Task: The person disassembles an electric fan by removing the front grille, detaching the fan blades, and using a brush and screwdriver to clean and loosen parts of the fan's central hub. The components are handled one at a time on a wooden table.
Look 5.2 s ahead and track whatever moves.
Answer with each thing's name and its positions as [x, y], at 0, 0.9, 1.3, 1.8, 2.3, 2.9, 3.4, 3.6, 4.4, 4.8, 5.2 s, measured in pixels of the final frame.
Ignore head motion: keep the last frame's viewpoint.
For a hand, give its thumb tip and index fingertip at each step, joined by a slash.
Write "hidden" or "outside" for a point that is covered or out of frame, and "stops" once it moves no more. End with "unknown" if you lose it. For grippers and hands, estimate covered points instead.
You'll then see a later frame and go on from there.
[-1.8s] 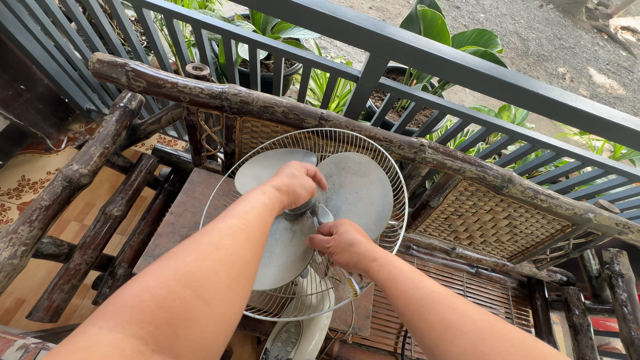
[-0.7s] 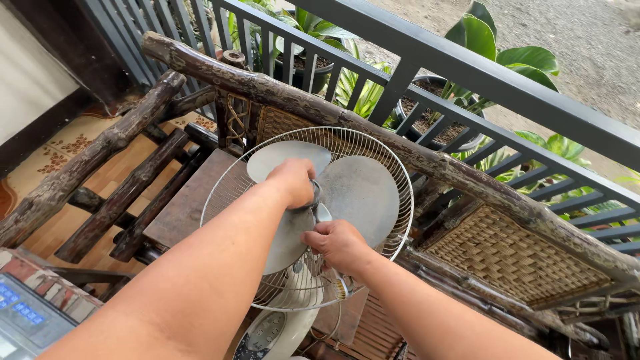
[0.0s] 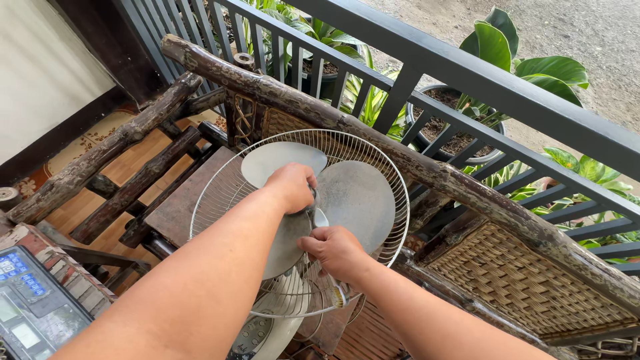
gray three-blade fan propeller: [306, 200] [305, 199] [292, 199] [264, 190] [264, 190] [264, 190] [277, 188] [309, 201] [358, 228] [362, 232] [373, 227]
round gray blade cap: [308, 195] [311, 185] [276, 184] [210, 196] outside outside stops
pale gray cleaning brush: [328, 255] [331, 256] [331, 254] [295, 205] outside outside outside stops
white wire rear fan grille: [300, 222] [300, 222] [300, 222] [300, 222] [300, 222] [300, 222] [300, 222] [300, 222] [344, 242] [346, 247] [356, 246]
cream fan base with motor: [280, 310] [280, 310] [280, 310] [280, 310] [280, 310] [280, 310] [280, 310] [280, 310] [299, 325] [290, 326] [292, 315]
left hand: [308, 199]/[310, 187] [310, 197]/[319, 179] [288, 192]/[275, 178] [226, 202]/[216, 190] outside outside [208, 211]/[206, 199] [278, 221]/[263, 216] [351, 231]/[331, 228] [354, 231]/[331, 229] [361, 228]/[341, 231]
right hand: [299, 242]/[305, 256] [301, 243]/[307, 255] [298, 241]/[313, 244] [284, 216]/[283, 213] outside [12, 260]/[2, 265] [297, 209]/[321, 191] [340, 236]/[350, 226] [373, 217]/[378, 203] [371, 225]/[368, 213] [372, 224]/[371, 207]

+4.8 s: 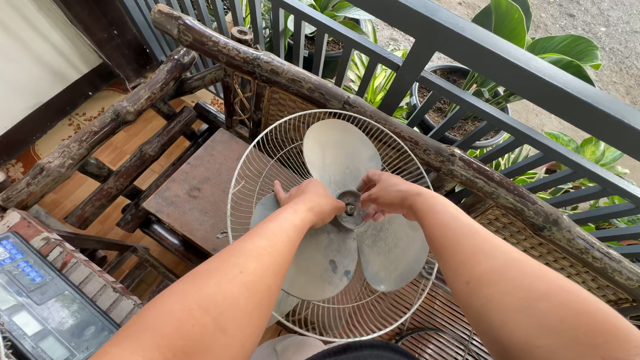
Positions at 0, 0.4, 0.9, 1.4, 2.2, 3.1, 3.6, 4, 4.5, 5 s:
gray three-blade fan propeller: [349, 209] [359, 203] [348, 174] [207, 130] outside outside outside stops
pale gray cleaning brush: outside outside outside outside hidden hidden [12, 225] [236, 180] [431, 230] [456, 242]
white wire rear fan grille: [334, 224] [343, 224] [333, 225] [333, 225] [333, 225] [333, 225] [333, 225] [333, 225] [347, 224] [348, 215]
cream fan base with motor: [283, 303] [285, 293] [277, 273] stops
left hand: [342, 209]/[320, 206] [349, 205]/[329, 208] [338, 176]/[318, 180] [204, 143]/[207, 161] outside outside [18, 265]/outside [206, 220]/[174, 192] [266, 211]/[262, 203] [260, 220]/[266, 209]
right hand: [360, 202]/[359, 192] [360, 202]/[362, 185] [362, 169]/[368, 146] [326, 188]/[319, 183] outside outside [50, 235]/[41, 217] [249, 180]/[245, 188] [434, 244]/[436, 244] [438, 254]/[441, 252]

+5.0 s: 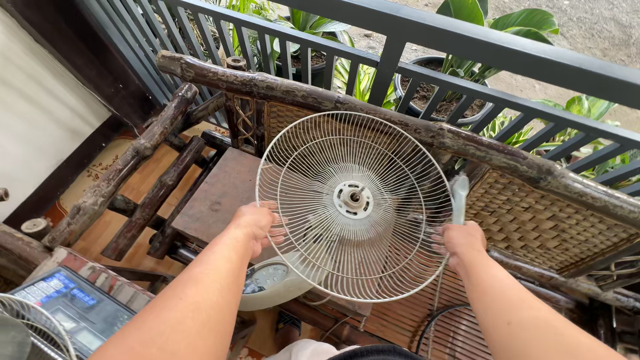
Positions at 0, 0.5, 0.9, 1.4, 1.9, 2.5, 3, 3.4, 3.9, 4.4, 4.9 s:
pale gray cleaning brush: [459, 210] [479, 213] [434, 190] [375, 187] [367, 174] [362, 186] [362, 171] [284, 156] [253, 156] [259, 167] [266, 171]
cream fan base with motor: [295, 272] [292, 271] [290, 272] [289, 262] [289, 266] [283, 258] stops
left hand: [273, 217]/[277, 207] [271, 218]/[276, 204] [275, 215]/[279, 201] [279, 212]/[284, 191] [279, 220]/[286, 200] [277, 213]/[282, 191] [285, 210]/[276, 191] [311, 161]/[302, 180] [280, 163]/[270, 174] [269, 186]/[260, 181] [270, 190]/[266, 188]
right hand: [445, 226]/[448, 223] [461, 234]/[463, 234] [428, 217]/[432, 214] [367, 205]/[368, 208] [360, 189]/[363, 195] [359, 208]/[368, 206] [363, 181]/[379, 192] [307, 166]/[304, 179] [351, 205]/[379, 211] [343, 197]/[371, 197] [356, 214]/[353, 193]

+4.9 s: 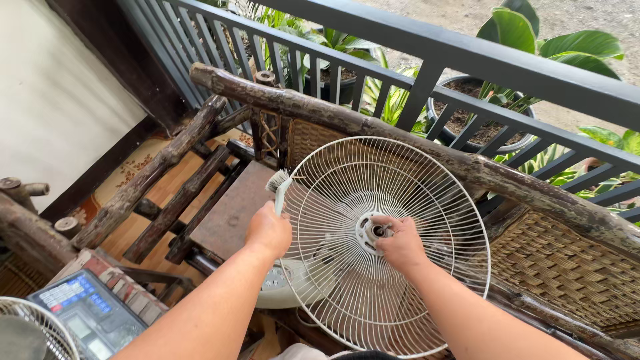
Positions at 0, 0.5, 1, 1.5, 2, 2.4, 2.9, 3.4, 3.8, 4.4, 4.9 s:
right hand: [375, 244]/[372, 221] [370, 238]/[368, 225] [376, 231]/[372, 216] [383, 195]/[389, 218] [347, 225]/[356, 240] [369, 226]/[378, 222] [374, 224]/[383, 208] [383, 186]/[371, 216] [364, 220]/[389, 224] [369, 235]/[390, 233] [369, 238]/[376, 230]

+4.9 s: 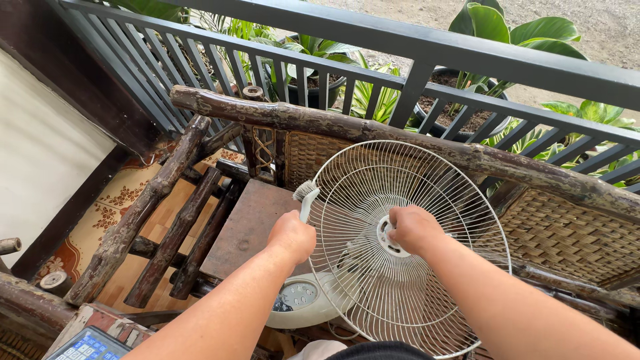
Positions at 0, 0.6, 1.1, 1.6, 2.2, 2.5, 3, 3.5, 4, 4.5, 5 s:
pale gray cleaning brush: [305, 211] [305, 210] [304, 210] [304, 210] [304, 211] [303, 212] [302, 211] [302, 211] [300, 219] [294, 217] [294, 224]
white wire rear fan grille: [398, 236] [398, 235] [399, 234] [397, 234] [398, 233] [397, 234] [398, 234] [398, 235] [395, 232] [407, 230] [417, 199]
cream plastic retaining nut: [397, 233] hidden hidden hidden [399, 227] [398, 230] [399, 231] [398, 230] [413, 224] [456, 204] [466, 182]
right hand: [390, 236]/[394, 227] [395, 240]/[385, 234] [383, 235]/[385, 230] [382, 233]/[393, 220] [392, 231]/[398, 218] [393, 241]/[391, 223] [390, 242]/[383, 228] [390, 242]/[393, 223] [418, 214]/[407, 209] [468, 190]/[445, 195] [476, 161]/[447, 174]

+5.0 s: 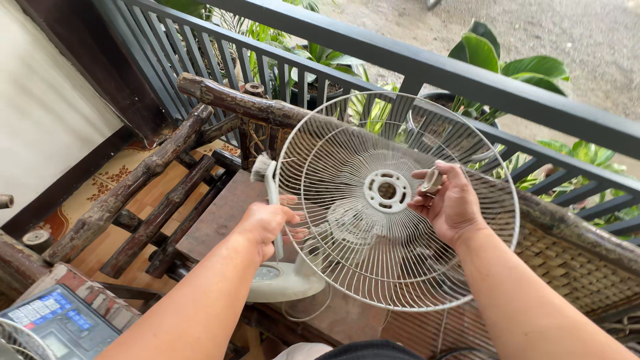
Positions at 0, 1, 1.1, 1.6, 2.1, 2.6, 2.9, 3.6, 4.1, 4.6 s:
pale gray cleaning brush: [274, 203] [38, 309] outside outside outside outside outside [232, 235] [381, 204] [400, 192]
white wire rear fan grille: [387, 191] [177, 180] [125, 202] outside outside outside outside outside outside hidden
cream plastic retaining nut: [431, 181] [189, 188] [129, 214] outside outside outside outside outside hidden hidden
cream fan base with motor: [300, 275] [300, 275] [300, 275] [300, 275] [300, 275] [300, 275] [300, 275] [300, 275] [301, 214] [310, 210]
left hand: [293, 218]/[296, 200] [79, 301]/[71, 279] [15, 349]/[6, 323] outside outside outside outside [226, 216]/[246, 216] [317, 202]/[318, 212] [345, 183]/[332, 190]
right hand: [442, 164]/[417, 174] [195, 163]/[189, 185] [139, 187]/[135, 211] outside outside outside outside [244, 268]/[239, 263] [385, 226]/[379, 227] [402, 214]/[396, 213]

